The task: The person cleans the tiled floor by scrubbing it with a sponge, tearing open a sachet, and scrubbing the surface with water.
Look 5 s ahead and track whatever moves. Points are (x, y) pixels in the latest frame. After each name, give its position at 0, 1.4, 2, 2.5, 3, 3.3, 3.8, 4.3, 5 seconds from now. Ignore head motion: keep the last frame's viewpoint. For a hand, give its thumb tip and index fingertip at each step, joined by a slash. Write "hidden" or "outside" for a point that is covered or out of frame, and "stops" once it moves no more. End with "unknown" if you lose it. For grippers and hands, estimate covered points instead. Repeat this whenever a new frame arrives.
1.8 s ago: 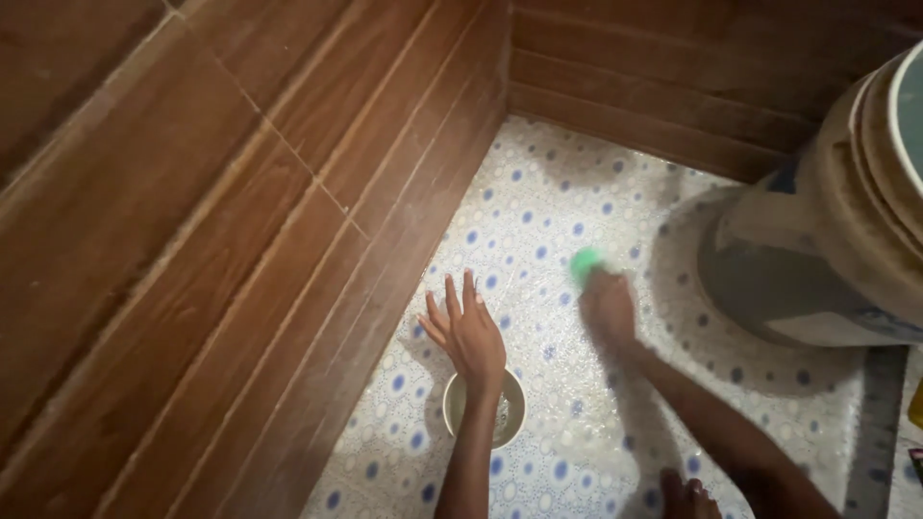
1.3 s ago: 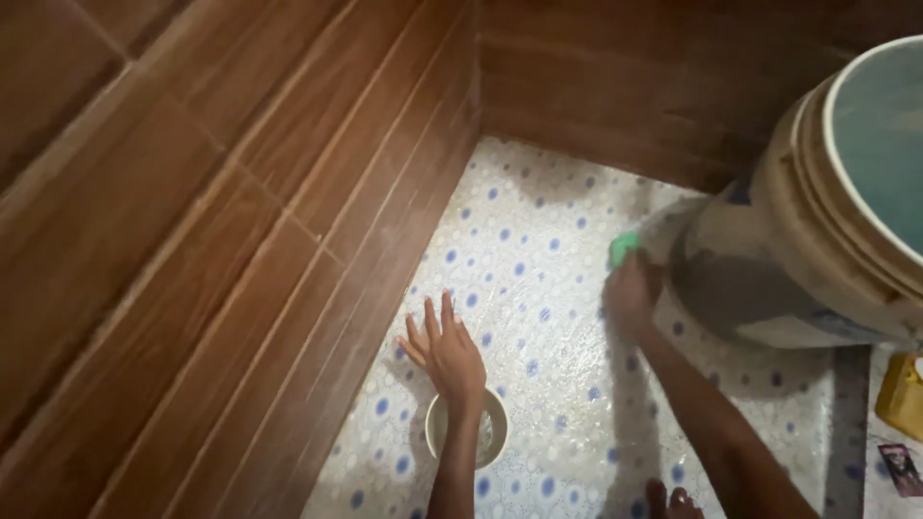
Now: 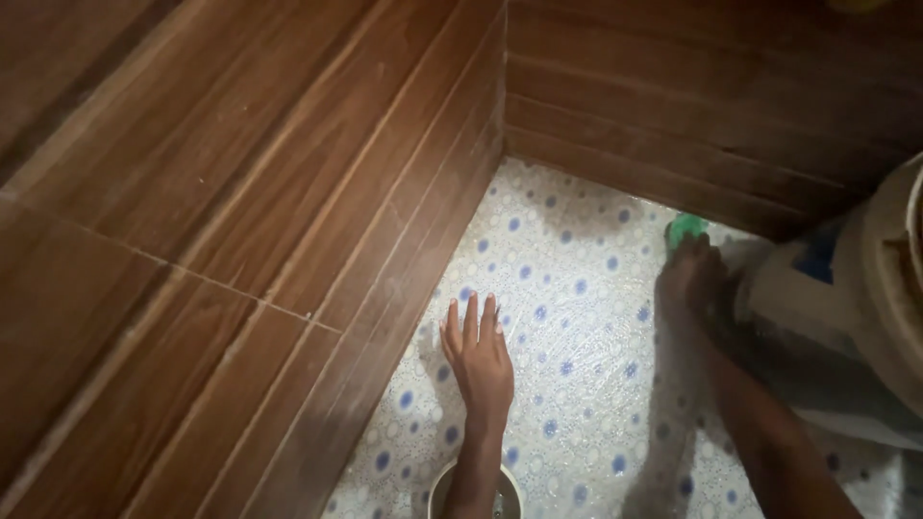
green scrubbing sponge: (687, 232) (639, 230) (531, 203) (624, 231) (492, 296) (402, 395) outside (414, 370) (421, 368)
small dark and pink sachet: hidden hidden hidden hidden hidden (357, 438) (367, 450) (376, 461) (386, 425)
left hand: (497, 328)/(493, 300) (487, 333)/(483, 304) (490, 322)/(482, 292) (489, 332)/(480, 299) (412, 397)/(402, 368) (361, 450)/(346, 418) (365, 457)/(351, 427) (382, 471)/(369, 444) (393, 438)/(388, 418)
right hand: (677, 249)/(692, 241) (635, 252)/(642, 244) (547, 212)/(541, 202) (622, 250)/(620, 243) (494, 320)/(492, 309) (425, 402)/(418, 399) (384, 497)/(376, 475) (422, 387)/(417, 381) (427, 384)/(416, 369)

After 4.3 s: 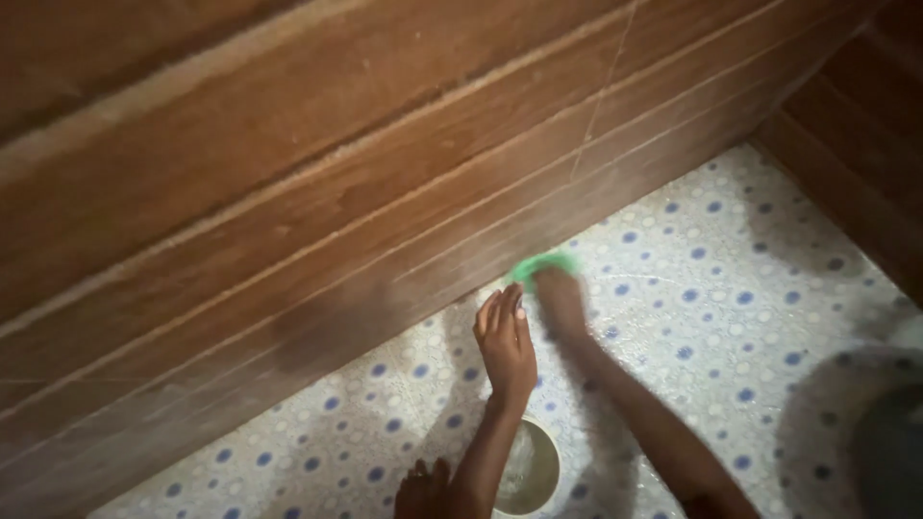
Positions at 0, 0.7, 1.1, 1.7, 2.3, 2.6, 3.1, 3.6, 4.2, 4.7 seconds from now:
green scrubbing sponge: (544, 270) (565, 269) (574, 278) (506, 304) (556, 284) (597, 268) (602, 261) (593, 263) (588, 293) (576, 298)
small dark and pink sachet: (519, 303) (527, 287) (612, 307) (674, 327) (689, 333) (689, 335) (686, 336) (663, 356) (665, 352) (617, 367)
left hand: (520, 312)/(520, 287) (529, 300)/(528, 283) (606, 307)/(611, 282) (505, 320)/(525, 292) (552, 297)/(571, 270) (587, 282)/(609, 258) (601, 278)/(628, 254) (584, 278)/(609, 257) (582, 304)/(604, 292) (573, 314)/(601, 290)
right hand: (543, 286)/(538, 280) (560, 285)/(560, 267) (607, 315)/(597, 307) (668, 336)/(663, 331) (681, 342)/(676, 338) (683, 343)/(678, 339) (685, 347)/(678, 339) (669, 365)/(662, 360) (670, 364)/(663, 359) (633, 369)/(627, 369)

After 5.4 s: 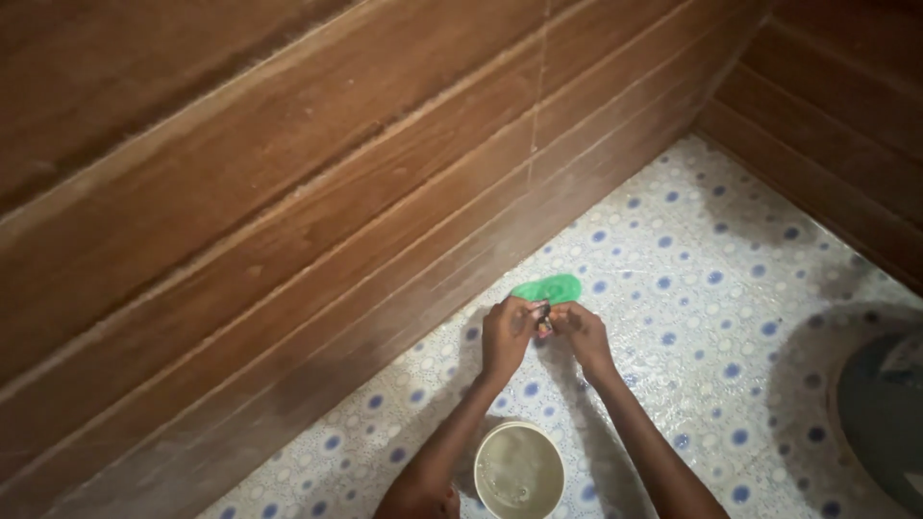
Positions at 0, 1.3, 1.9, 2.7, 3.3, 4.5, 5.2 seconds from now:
green scrubbing sponge: (547, 291) (487, 292) (474, 302) (616, 200) (638, 193) (574, 239) (550, 252)
small dark and pink sachet: (542, 319) (511, 263) (519, 270) (531, 269) (552, 269) (607, 222) (614, 219)
left hand: (533, 316)/(528, 307) (501, 268)/(496, 264) (511, 279)/(511, 276) (523, 280)/(526, 273) (543, 280)/(547, 272) (596, 231)/(598, 224) (604, 231)/(609, 222)
right hand: (554, 315)/(547, 314) (489, 313)/(490, 296) (495, 313)/(489, 301) (603, 224)/(595, 215) (618, 211)/(612, 207) (584, 265)/(581, 247) (577, 263)/(568, 255)

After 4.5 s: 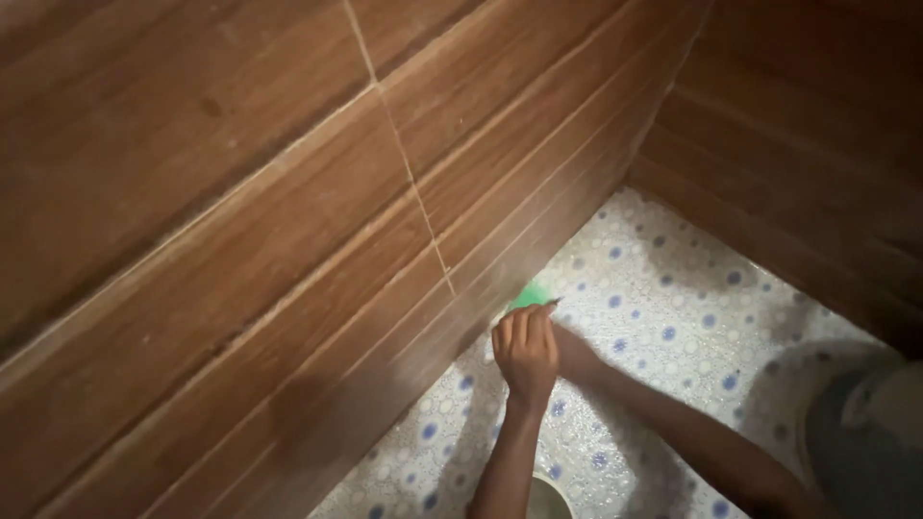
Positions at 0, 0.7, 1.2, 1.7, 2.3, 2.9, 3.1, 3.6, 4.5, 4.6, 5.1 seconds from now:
green scrubbing sponge: (528, 301) (507, 314) (521, 305) (535, 285) (573, 252) (575, 249) (518, 305) (520, 304) (603, 213) (621, 192) (710, 267)
small dark and pink sachet: (554, 303) (560, 301) (562, 302) (562, 301) (566, 305) (568, 306) (565, 301) (568, 302) (577, 304) (576, 301) (557, 315)
left hand: (544, 313)/(544, 306) (552, 315)/(555, 306) (552, 314)/(554, 305) (551, 313)/(555, 305) (554, 317)/(557, 310) (555, 316)/(560, 308) (555, 314)/(557, 307) (557, 316)/(559, 306) (565, 315)/(569, 309) (567, 313)/(570, 306) (551, 324)/(555, 319)
right hand: (543, 330)/(537, 310) (536, 325)/(525, 317) (533, 336)/(528, 326) (545, 318)/(543, 305) (566, 285)/(560, 273) (570, 288)/(570, 280) (533, 320)/(526, 309) (534, 325)/(527, 311) (594, 234)/(592, 211) (608, 212)/(609, 199) (689, 287)/(691, 273)

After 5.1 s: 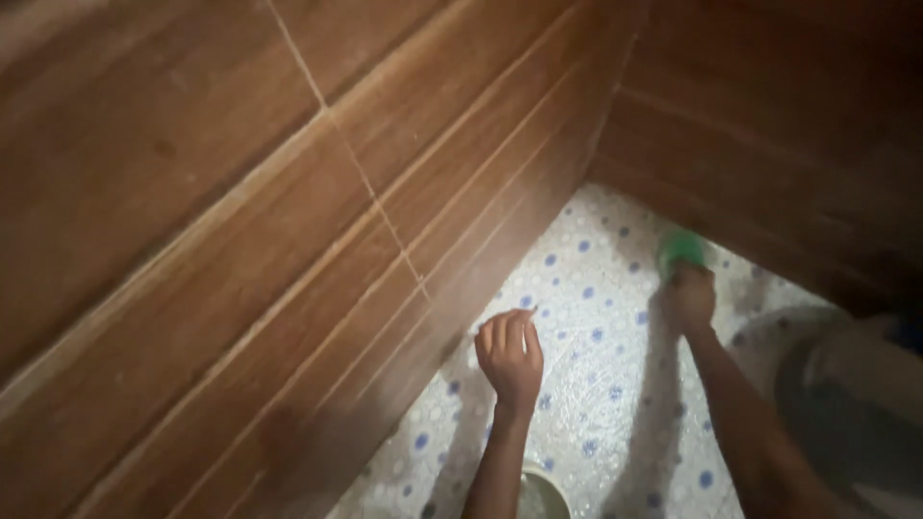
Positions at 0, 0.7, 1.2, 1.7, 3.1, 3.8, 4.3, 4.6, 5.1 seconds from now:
green scrubbing sponge: (679, 255) (596, 306) (617, 237) (550, 260) (591, 365) outside (618, 449) (734, 401) (738, 378)
small dark and pink sachet: (532, 310) (490, 357) (507, 362) (507, 355) (508, 370) (518, 382) (655, 415) (606, 381) (604, 384)
left hand: (527, 318)/(530, 314) (482, 366)/(485, 359) (495, 375)/(498, 369) (497, 365)/(500, 362) (496, 377)/(503, 373) (508, 387)/(514, 382) (636, 407)/(629, 397) (603, 386)/(599, 384) (593, 384)/(590, 386)
right hand: (661, 276)/(662, 262) (587, 327)/(583, 322) (600, 266)/(602, 251) (558, 280)/(559, 287) (597, 398)/(583, 397) outside (600, 447)/(596, 439) (706, 407)/(701, 396) (710, 395)/(726, 377)

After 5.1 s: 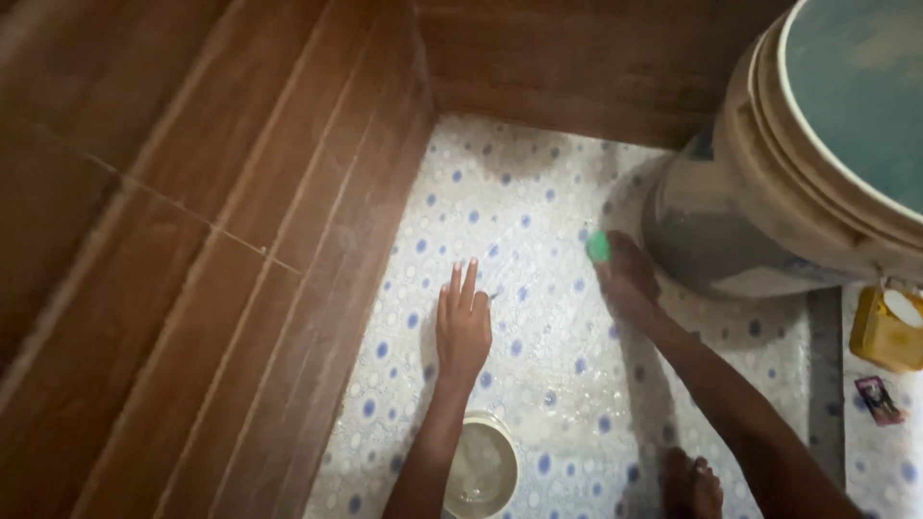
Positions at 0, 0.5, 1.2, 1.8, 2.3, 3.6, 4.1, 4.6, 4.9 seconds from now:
green scrubbing sponge: (601, 248) (536, 271) (634, 277) (520, 343) (561, 370) (526, 397) (483, 383) (440, 369) (677, 335)
small dark and pink sachet: (492, 297) (495, 240) (561, 202) (602, 252) (608, 297) (526, 354) (517, 334) (513, 333) (518, 343)
left hand: (482, 301)/(482, 304) (493, 250)/(492, 248) (550, 208)/(551, 204) (596, 254)/(596, 245) (602, 298)/(598, 289) (520, 362)/(516, 357) (511, 347)/(508, 341) (508, 341)/(504, 337) (513, 349)/(510, 345)
right hand: (586, 271)/(594, 252) (538, 280)/(541, 264) (621, 294)/(628, 278) (531, 362)/(539, 332) (568, 387)/(586, 369) (554, 404)/(556, 384) (525, 376)/(524, 370) (480, 381)/(483, 375) (661, 340)/(669, 337)

